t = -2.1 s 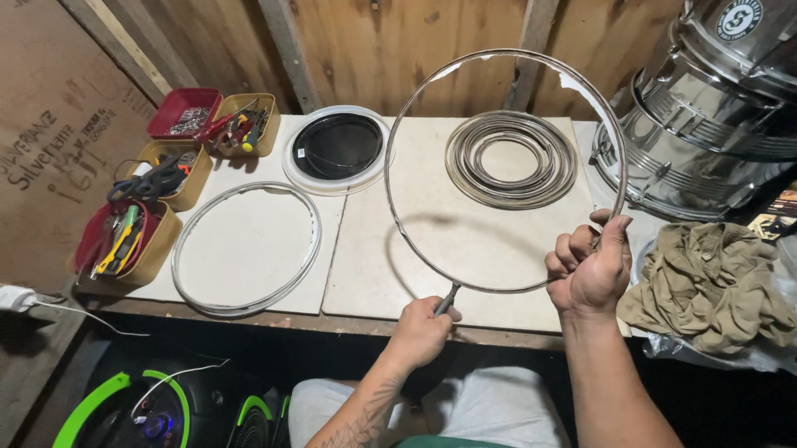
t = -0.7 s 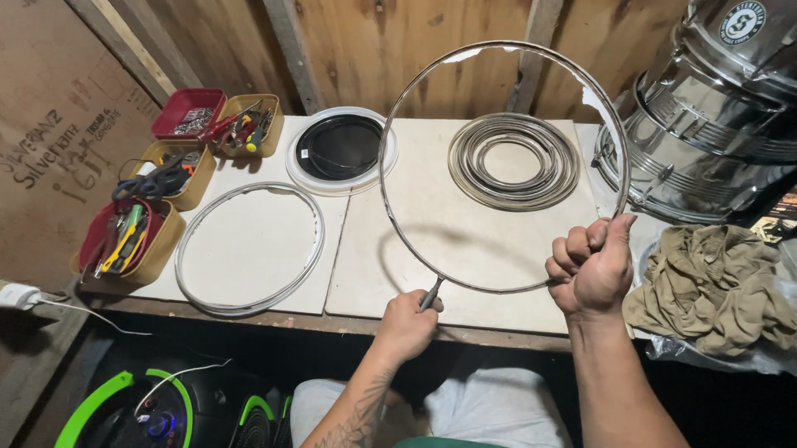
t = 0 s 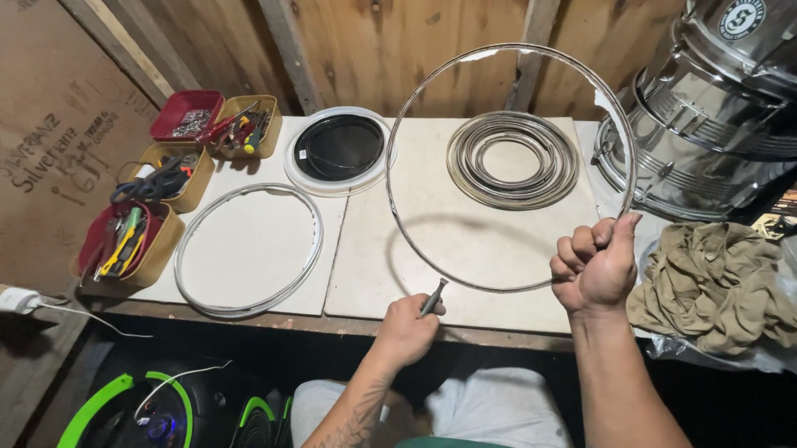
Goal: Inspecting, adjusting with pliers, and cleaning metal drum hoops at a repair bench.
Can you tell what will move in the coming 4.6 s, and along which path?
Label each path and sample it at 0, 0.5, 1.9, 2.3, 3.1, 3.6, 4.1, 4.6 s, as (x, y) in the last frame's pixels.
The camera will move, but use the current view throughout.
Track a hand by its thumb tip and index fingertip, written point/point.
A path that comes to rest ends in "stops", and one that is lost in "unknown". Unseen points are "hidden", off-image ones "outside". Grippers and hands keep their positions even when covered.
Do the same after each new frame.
small dark metal pliers: (431, 300) (429, 298) (444, 303) (439, 303) (451, 304) (446, 305) (455, 305) (453, 302)
left hand: (429, 319)/(441, 315) (428, 316)/(438, 316) (439, 321)/(457, 314) (438, 321)/(447, 323) (449, 321)/(464, 319) (444, 323)/(457, 321) (454, 323)/(466, 323) (452, 319)/(458, 327)
right hand: (635, 213)/(605, 241) (632, 214)/(601, 241) (636, 218)/(597, 247) (637, 219)/(597, 247) (637, 223)/(596, 252) (633, 226)/(594, 253) (636, 228)/(594, 257) (635, 232)/(590, 260)

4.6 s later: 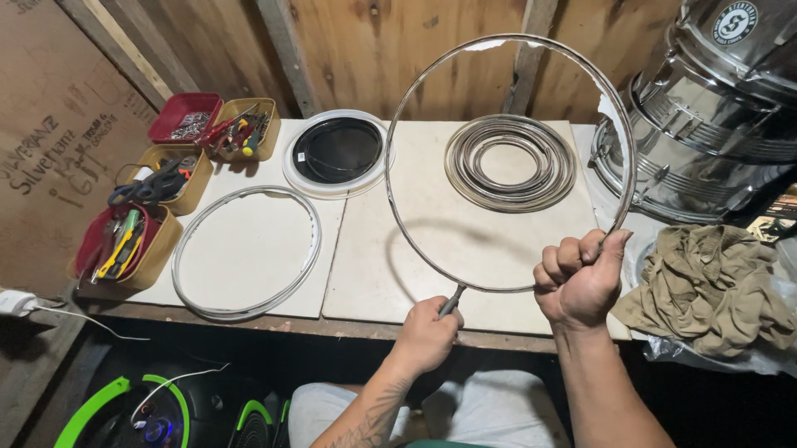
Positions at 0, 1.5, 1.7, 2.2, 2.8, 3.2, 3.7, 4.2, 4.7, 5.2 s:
large metal drum hoop with white drumhead scraps: (511, 163) (508, 164) (516, 168) (506, 168) (511, 175) (490, 249) (469, 256) (464, 243) (440, 241) (410, 223)
small dark metal pliers: (451, 304) (454, 310) (458, 308) (456, 310) (434, 313) (410, 288) (395, 293) stops
left hand: (450, 321)/(456, 328) (456, 330)/(467, 325) (457, 329)/(475, 319) (456, 328)/(459, 331) (438, 322)/(434, 332) (391, 284)/(386, 277) (390, 282)/(380, 273) (419, 314)/(424, 318) (340, 262)/(355, 260) (335, 266)/(337, 263)
right hand: (630, 233)/(587, 261) (626, 233)/(586, 259) (628, 232)/(587, 260) (621, 232)/(581, 260) (614, 230)/(578, 254) (579, 256)/(559, 274) (536, 267)/(530, 271) (507, 272)/(509, 253) (521, 274)/(518, 240) (454, 310)/(465, 261)

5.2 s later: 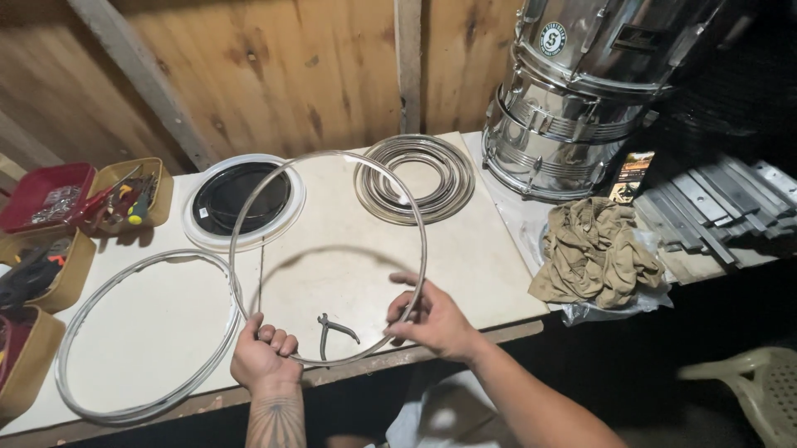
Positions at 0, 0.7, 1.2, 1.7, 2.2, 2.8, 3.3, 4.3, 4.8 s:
large metal drum hoop with white drumhead scraps: (327, 258) (335, 252) (338, 255) (327, 239) (323, 236) (332, 247) (336, 275) (365, 290) (348, 274)
left hand: (258, 320)/(261, 316) (227, 304)/(239, 304) (230, 310)/(246, 307) (210, 318)/(230, 311) (199, 326)/(219, 315) (212, 322)/(233, 318) (237, 330)/(254, 323) (262, 322)/(271, 322) (251, 323)/(261, 323)
right hand: (387, 333)/(389, 282) (425, 318)/(411, 280) (422, 328)/(412, 278) (423, 320)/(422, 290) (428, 329)/(431, 293) (429, 346)/(438, 312) (425, 323)/(425, 286) (464, 316)/(446, 263) (442, 305)/(451, 259)

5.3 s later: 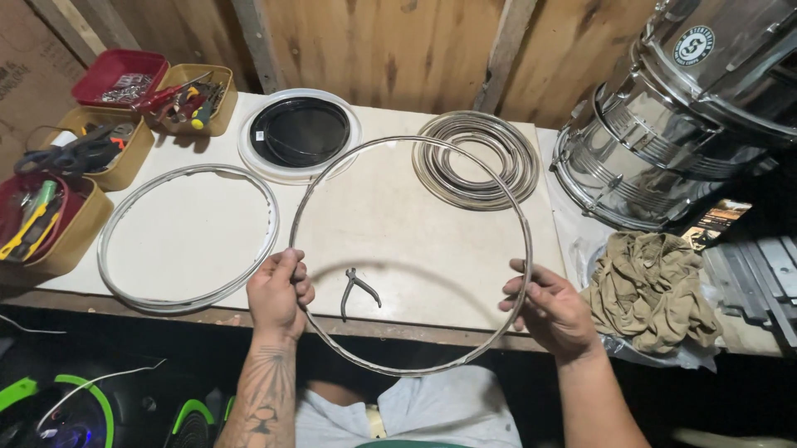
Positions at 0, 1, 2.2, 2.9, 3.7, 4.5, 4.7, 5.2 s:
large metal drum hoop with white drumhead scraps: (411, 255) (402, 236) (412, 252) (407, 237) (415, 216) (410, 254) (400, 233) (411, 240)
left hand: (290, 251)/(298, 255) (286, 252)/(300, 259) (299, 259)/(300, 258) (287, 251)/(287, 253) (312, 262)/(319, 265) (303, 249)/(309, 255) (294, 248)/(300, 254) (307, 252)/(319, 260)
right hand: (528, 289)/(514, 262) (503, 287)/(497, 270) (512, 291)/(510, 250) (517, 296)/(521, 258) (477, 287)/(474, 289) (510, 302)/(503, 256) (498, 305)/(493, 260) (494, 295)/(491, 279)

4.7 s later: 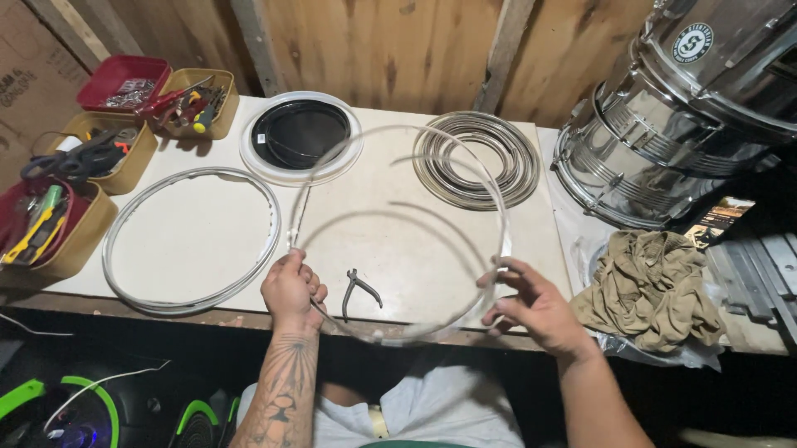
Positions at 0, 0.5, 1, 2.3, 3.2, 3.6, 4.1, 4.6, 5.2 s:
large metal drum hoop with white drumhead scraps: (400, 234) (411, 241) (392, 244) (438, 265) (433, 273) (436, 271) (436, 276) (443, 273) (452, 278)
left hand: (294, 250)/(301, 256) (307, 254)/(320, 262) (313, 264)/(316, 264) (370, 308)/(370, 306) (379, 340)/(375, 337) (389, 344)/(379, 340) (395, 337)/(390, 332) (408, 345)/(389, 346) (351, 309)/(356, 314)
right hand: (498, 306)/(493, 261) (494, 296)/(491, 280) (481, 301)/(476, 282) (523, 285)/(529, 278) (490, 314)/(494, 307) (496, 307)/(497, 310) (454, 340)/(461, 325) (469, 324)/(473, 322) (522, 301)/(522, 296)

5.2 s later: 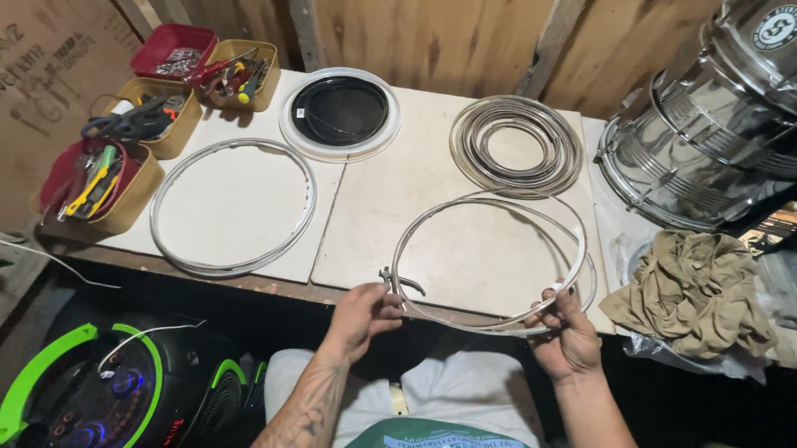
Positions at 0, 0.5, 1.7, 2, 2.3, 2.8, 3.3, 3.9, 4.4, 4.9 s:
large metal drum hoop with white drumhead scraps: (488, 264) (481, 256) (469, 266) (470, 264) (471, 266) (447, 229) (446, 252) (450, 254) (445, 250) (439, 237)
left hand: (384, 286)/(388, 291) (433, 310)/(433, 301) (455, 338)/(450, 340) (451, 340)/(443, 346) (450, 344)/(449, 347) (430, 316)/(433, 311) (425, 325)/(432, 317) (435, 324)/(436, 313) (392, 327)/(393, 325) (372, 281)/(369, 269)
right hand: (560, 293)/(561, 288) (540, 294)/(544, 283) (466, 332)/(476, 303) (466, 336)/(475, 305) (465, 339)/(475, 313) (468, 345)/(474, 311) (507, 308)/(504, 295) (520, 298)/(518, 290) (515, 292)/(513, 294) (504, 289)/(498, 291)

